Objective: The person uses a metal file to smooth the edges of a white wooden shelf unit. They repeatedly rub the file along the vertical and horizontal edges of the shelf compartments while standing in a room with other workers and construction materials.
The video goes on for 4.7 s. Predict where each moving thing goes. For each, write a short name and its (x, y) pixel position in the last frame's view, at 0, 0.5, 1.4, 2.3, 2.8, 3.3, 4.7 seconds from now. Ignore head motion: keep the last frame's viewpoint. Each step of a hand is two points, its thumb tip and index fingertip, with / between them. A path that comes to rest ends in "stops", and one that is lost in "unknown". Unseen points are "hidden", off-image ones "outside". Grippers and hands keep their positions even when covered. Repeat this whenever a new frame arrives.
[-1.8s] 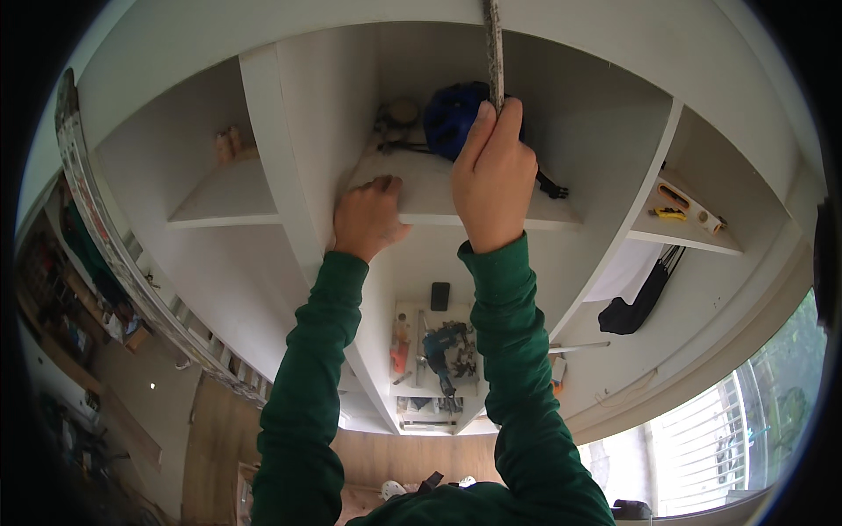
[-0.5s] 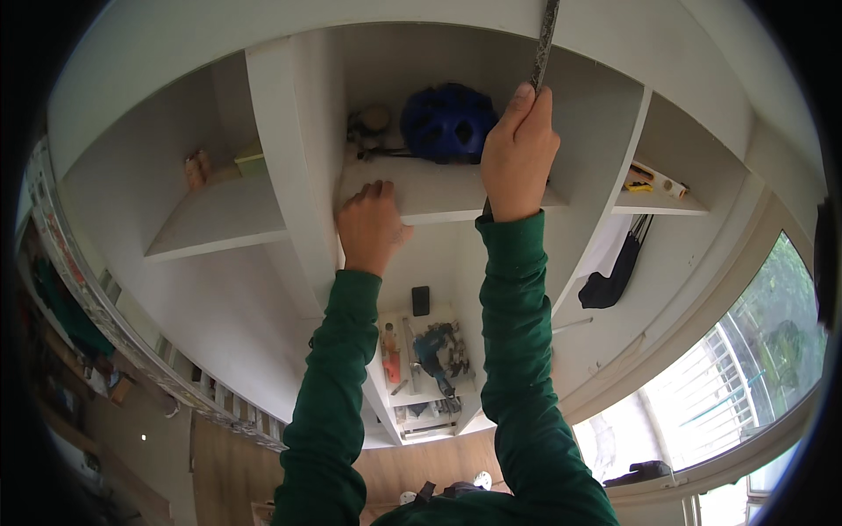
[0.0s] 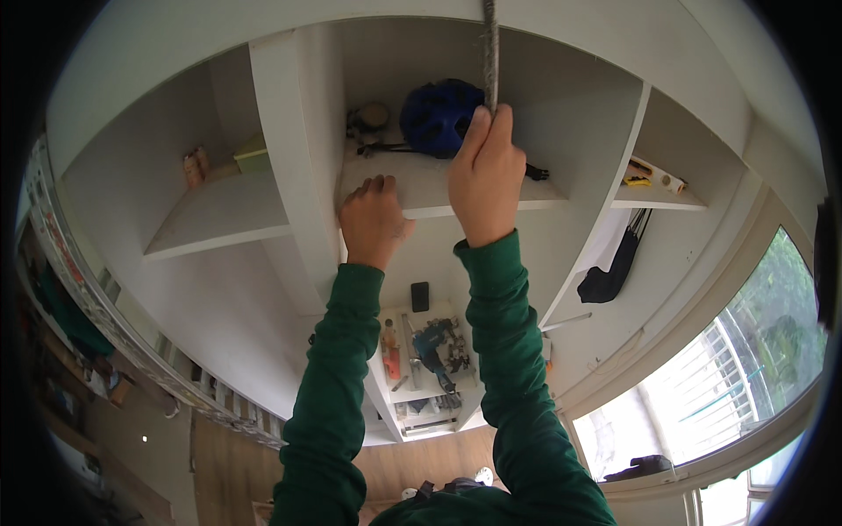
long metal file: (491, 59) (483, 62) (459, 37) (418, 23) (397, 31) (388, 54) (413, 27)
right hand: (478, 106)/(482, 124) (466, 101)/(471, 119) (437, 94)/(445, 110) (403, 90)/(421, 105) (392, 87)/(415, 105) (382, 99)/(403, 118) (399, 90)/(416, 104)

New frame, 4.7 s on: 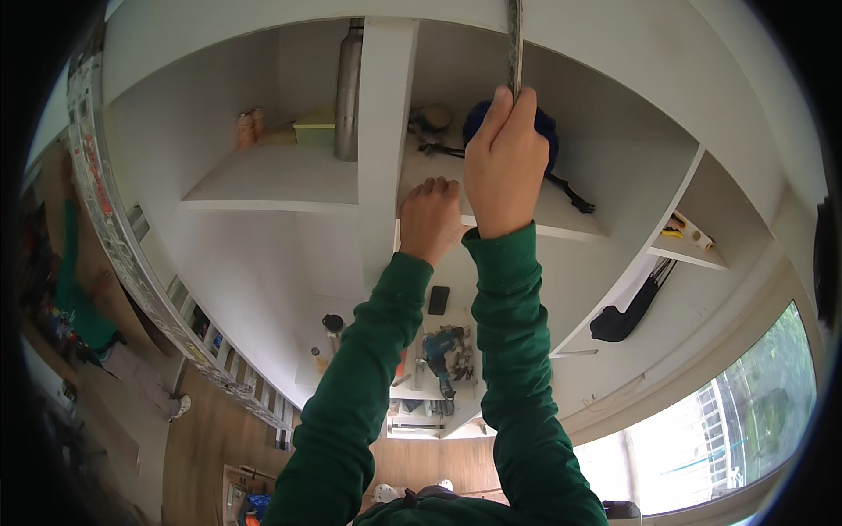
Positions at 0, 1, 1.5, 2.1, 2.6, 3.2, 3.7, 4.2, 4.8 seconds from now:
long metal file: (514, 47) (482, 391) (462, 488) hidden hidden (445, 477) (501, 395) (517, 81) (509, 45)
left hand: (456, 217)/(449, 202) (442, 218)/(438, 194) (439, 217)/(438, 184) (481, 196)/(474, 182) (480, 205)/(473, 188) (451, 215)/(449, 192) (457, 217)/(457, 201) (422, 62)/(371, 40) (428, 75)/(383, 48)
right hand: (491, 103)/(500, 120) (481, 414)/(485, 415) (462, 498)/(468, 496) (504, 488)/(506, 484) (503, 496)/(505, 492) (442, 495)/(447, 494) (488, 430)/(486, 425) (507, 137)/(503, 164) (493, 96)/(494, 123)

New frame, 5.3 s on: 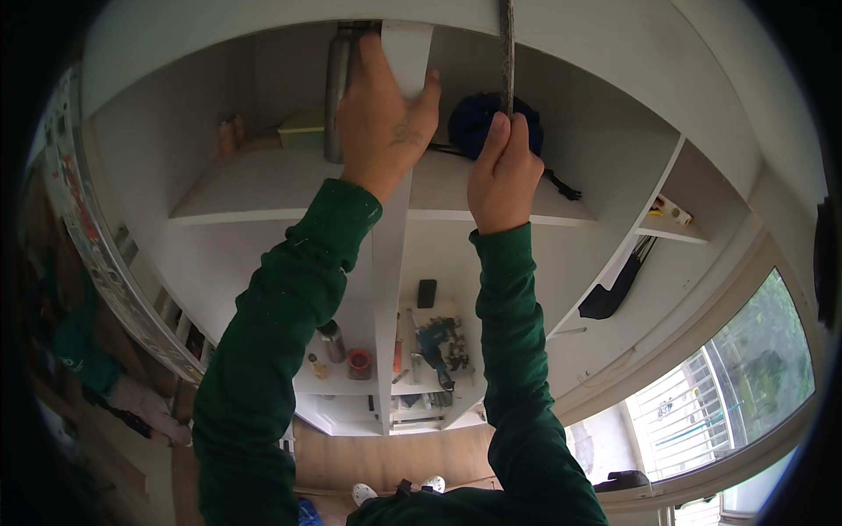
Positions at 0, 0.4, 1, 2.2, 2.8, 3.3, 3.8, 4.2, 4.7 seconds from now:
long metal file: (507, 66) (514, 49) (531, 59) (537, 66) (542, 282) (432, 445) (415, 437) (408, 411) (536, 77)
left hand: (433, 76)/(389, 47) (432, 74)/(385, 46) (434, 74)/(385, 48) (429, 73)/(378, 45) (432, 62)/(374, 21) (524, 54)/outside (509, 20)/outside (388, 16)/outside outside
right hand: (490, 111)/(492, 133) (495, 105)/(495, 128) (507, 117)/(503, 139) (513, 116)/(506, 141) (504, 317)/(492, 323) (442, 470)/(446, 472) (424, 463)/(428, 462) (423, 435)/(424, 429) (512, 137)/(493, 140)

